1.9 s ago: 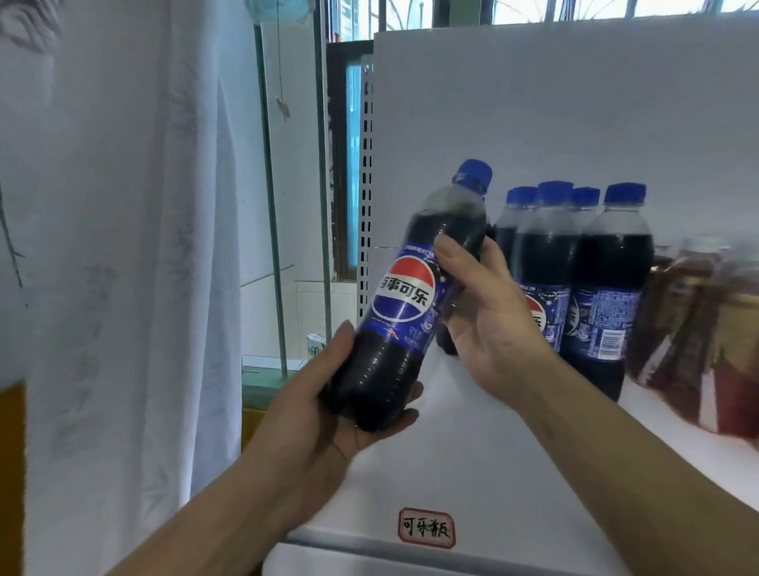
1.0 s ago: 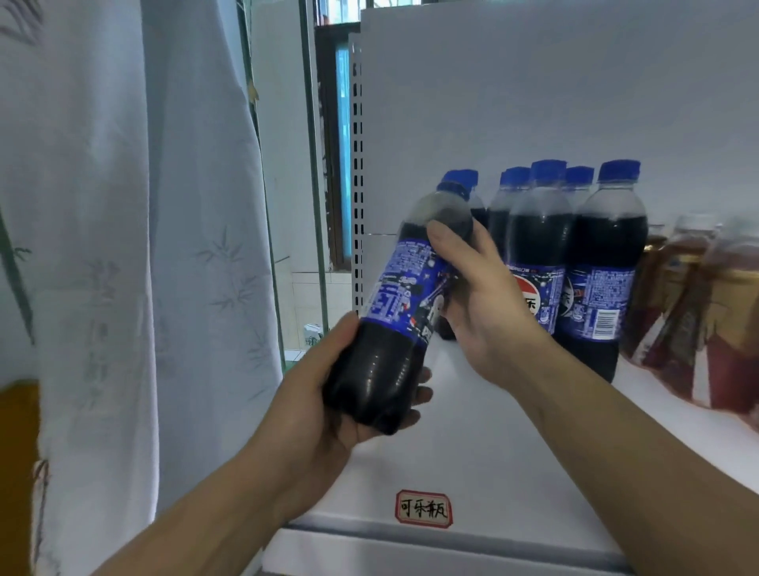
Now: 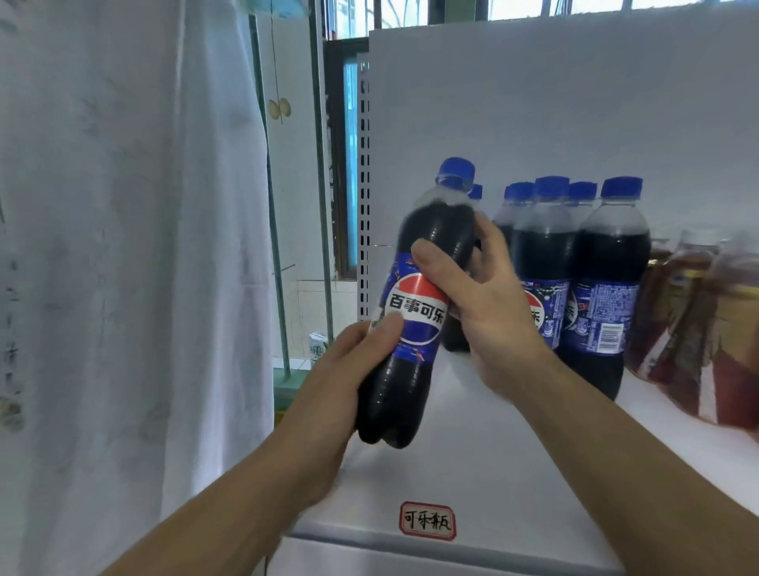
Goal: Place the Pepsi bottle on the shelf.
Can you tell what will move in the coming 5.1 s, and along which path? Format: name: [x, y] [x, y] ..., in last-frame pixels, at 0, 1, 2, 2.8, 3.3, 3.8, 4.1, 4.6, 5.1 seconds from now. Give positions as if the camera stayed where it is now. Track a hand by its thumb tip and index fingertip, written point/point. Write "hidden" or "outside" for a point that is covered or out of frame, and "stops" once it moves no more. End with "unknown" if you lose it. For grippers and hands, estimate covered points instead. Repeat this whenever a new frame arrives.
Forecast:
Pepsi bottle with blue cap: [417, 306] [409, 333] [422, 319] [419, 268] [431, 258] [431, 258] [431, 258] [431, 258] hidden
Pepsi bottle with blue cap: [542, 279] [542, 279] [542, 279] [542, 279] [542, 279] [550, 285] [549, 285] [533, 293] [425, 292]
Pepsi bottle with blue cap: [606, 291] [606, 291] [606, 291] [606, 291] [606, 291] [608, 295] [615, 293] [603, 303] [486, 301]
Pepsi bottle with blue cap: [509, 232] [509, 232] [509, 232] [509, 232] [509, 232] [509, 232] [538, 226] [524, 224] hidden
Pepsi bottle with blue cap: [579, 226] [579, 226] [579, 226] [579, 226] [579, 226] [579, 226] [581, 234] [570, 236] [460, 230]
left hand: [416, 310]/[422, 323] [379, 307]/[450, 353] [440, 392]/[434, 343] [435, 311]/[411, 288] [460, 254]/[435, 220] [605, 300]/[505, 239] [601, 293]/[500, 236] [590, 299]/[496, 237] [472, 290]/[431, 251]
right hand: [423, 252]/[449, 206] [429, 250]/[416, 246] [404, 282]/[415, 212] [585, 275]/[645, 209] [567, 294]/[644, 235] [656, 231]/[574, 258] [659, 232]/[574, 251] [654, 244]/[564, 261] [530, 214]/[490, 238]

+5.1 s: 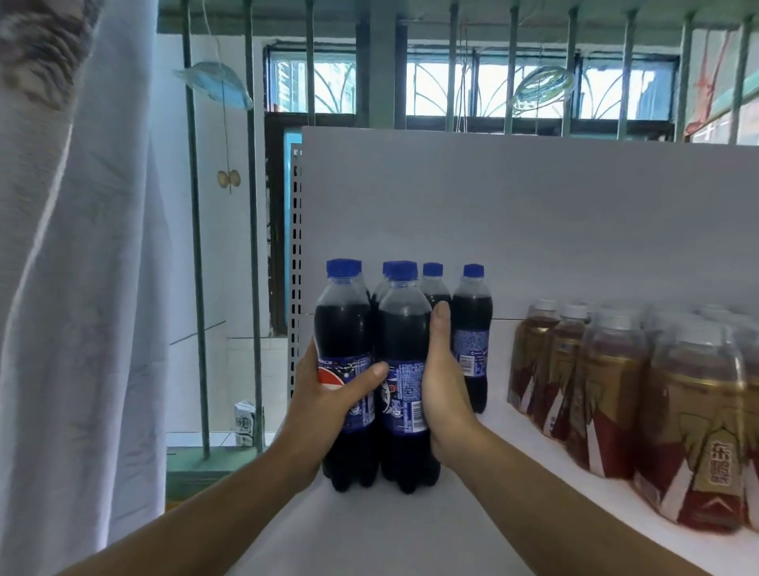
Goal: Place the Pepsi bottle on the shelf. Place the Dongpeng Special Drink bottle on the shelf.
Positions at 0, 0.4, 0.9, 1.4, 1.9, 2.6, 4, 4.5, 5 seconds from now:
Pepsi bottle with blue cap: [346, 375] [346, 365] [346, 366] [346, 363] [355, 361] [349, 360] stops
Pepsi bottle with blue cap: [406, 378] [400, 367] [402, 368] [403, 367] [412, 357] [407, 361] stops
Pepsi bottle with blue cap: [381, 311] [379, 307] [379, 308] [380, 309] [386, 302] [393, 292] stops
Pepsi bottle with blue cap: [471, 338] [471, 338] [471, 338] [471, 338] [473, 339] [437, 348] [458, 348] stops
gold and red Dongpeng drink bottle: [697, 428] [697, 428] [697, 428] [697, 428] [697, 428] [697, 428] [684, 434] [542, 360] [547, 386]
left hand: [392, 369]/[356, 328] [383, 366]/[360, 332] [386, 376]/[359, 339] [390, 377]/[354, 329] [454, 416]/[469, 384] [440, 422]/[451, 376] [716, 493]/[631, 423] [583, 368]/[532, 350] [547, 385]/[555, 391]
right hand: [437, 302]/[411, 313] [439, 300]/[402, 318] [409, 371]/[403, 360] [390, 457]/[393, 398] [456, 365]/[489, 335] [434, 384]/[434, 358] [639, 343]/[651, 315] [546, 271]/[546, 239] [547, 314]/[528, 319]

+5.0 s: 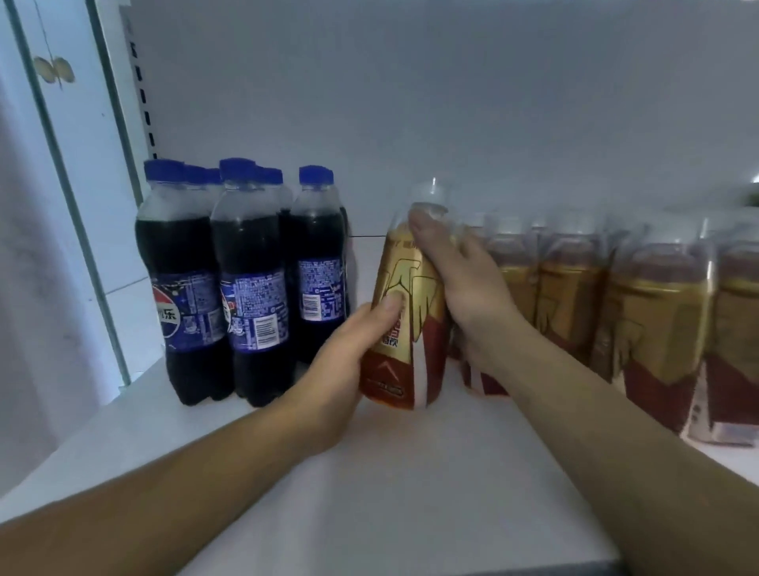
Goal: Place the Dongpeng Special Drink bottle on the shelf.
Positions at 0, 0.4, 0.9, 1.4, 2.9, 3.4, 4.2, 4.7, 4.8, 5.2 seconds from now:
gold and red Dongpeng drink bottle: [412, 303] [414, 293] [409, 292] [403, 301] [396, 293] [395, 298] [422, 315] [386, 318] [383, 312] [370, 312]
left hand: [397, 301]/[426, 309] [373, 285]/[423, 294] [384, 287]/[419, 291] [374, 289]/[433, 321] [354, 271]/[412, 299] [359, 266]/[415, 295] [376, 288]/[450, 341] [381, 302]/[397, 303] [390, 325]/[378, 284] [386, 340]/[355, 288]
right hand: [402, 214]/[408, 227] [421, 212]/[410, 216] [415, 229]/[417, 215] [421, 214]/[407, 224] [400, 239]/[427, 206] [385, 245]/[435, 200] [425, 229]/[393, 267] [373, 271]/[405, 239] [358, 275]/[407, 222] [367, 315]/[388, 282]

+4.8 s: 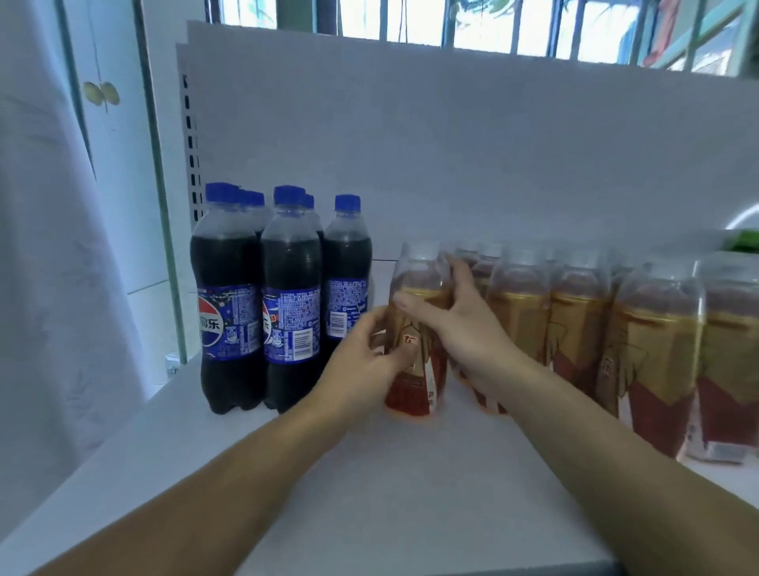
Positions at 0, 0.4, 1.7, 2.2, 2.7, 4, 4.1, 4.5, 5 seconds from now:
gold and red Dongpeng drink bottle: [419, 330] [404, 330] [391, 297] stops
gold and red Dongpeng drink bottle: [516, 327] [516, 327] [512, 334] [456, 327] [439, 321] [440, 309] [436, 312] [439, 319] [435, 324]
left hand: [417, 343]/[405, 305] [411, 357]/[380, 308] [429, 384]/[422, 366] [469, 363]/[427, 309] [421, 310]/[447, 322] [421, 307]/[446, 323] [414, 301]/[446, 328] [423, 307]/[445, 326] [402, 298]/[455, 337]
right hand: [391, 296]/[431, 250] [395, 333]/[412, 304] [476, 236]/[504, 224] [436, 220]/[453, 224] [437, 227]/[443, 237] [438, 246]/[460, 228] [440, 248]/[447, 236] [439, 247]/[435, 244] [447, 238]/[421, 248]

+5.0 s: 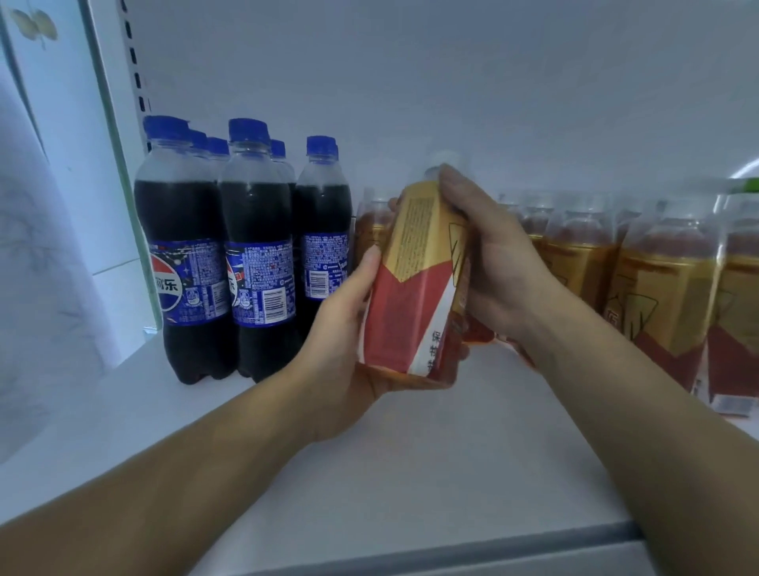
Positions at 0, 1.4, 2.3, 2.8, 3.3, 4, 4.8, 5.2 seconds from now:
gold and red Dongpeng drink bottle: [421, 276] [435, 271] [392, 283] [378, 263] [389, 255] stops
gold and red Dongpeng drink bottle: [473, 267] [473, 267] [473, 267] [473, 267] [481, 271] [497, 291] [547, 277] [560, 261]
left hand: [383, 247]/[444, 291] [451, 272]/[466, 287] [386, 326]/[361, 271] [390, 328]/[385, 289] [421, 332]/[408, 292] [499, 299]/[461, 263] [500, 276]/[498, 285] [505, 268]/[509, 279]
right hand: [434, 174]/[405, 193] [429, 190]/[399, 207] [381, 293]/[396, 263] [375, 305]/[388, 264] [457, 213]/[478, 195] [452, 179]/[454, 191] [487, 175]/[475, 192] [514, 153]/[488, 169]

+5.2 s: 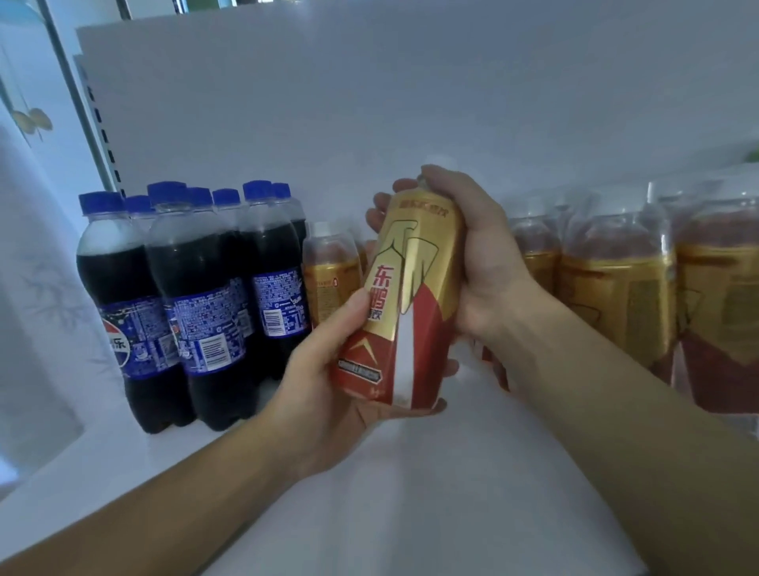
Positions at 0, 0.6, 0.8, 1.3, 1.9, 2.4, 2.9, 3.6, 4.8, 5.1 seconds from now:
gold and red Dongpeng drink bottle: [403, 295] [403, 292] [403, 288] [401, 305] [412, 305] [419, 307] [411, 333] [328, 326] [296, 313] [296, 313]
gold and red Dongpeng drink bottle: [413, 272] [413, 272] [413, 272] [413, 272] [413, 272] [413, 272] [413, 272] [413, 272] [401, 260] [420, 209]
left hand: [391, 299]/[434, 302] [382, 282]/[411, 290] [357, 282]/[438, 321] [365, 287]/[433, 313] [374, 285]/[435, 310] [369, 288]/[454, 320] [440, 353]/[429, 336] [364, 353]/[319, 271] [388, 300]/[347, 191] [474, 271]/[393, 186]
right hand: [415, 171]/[393, 191] [411, 175]/[408, 197] [421, 173]/[398, 191] [400, 189]/[393, 222] [407, 189]/[396, 212] [405, 212]/[387, 233] [425, 156]/[370, 195] [393, 226]/[381, 235] [363, 151]/[386, 145] [368, 44]/[390, 55]

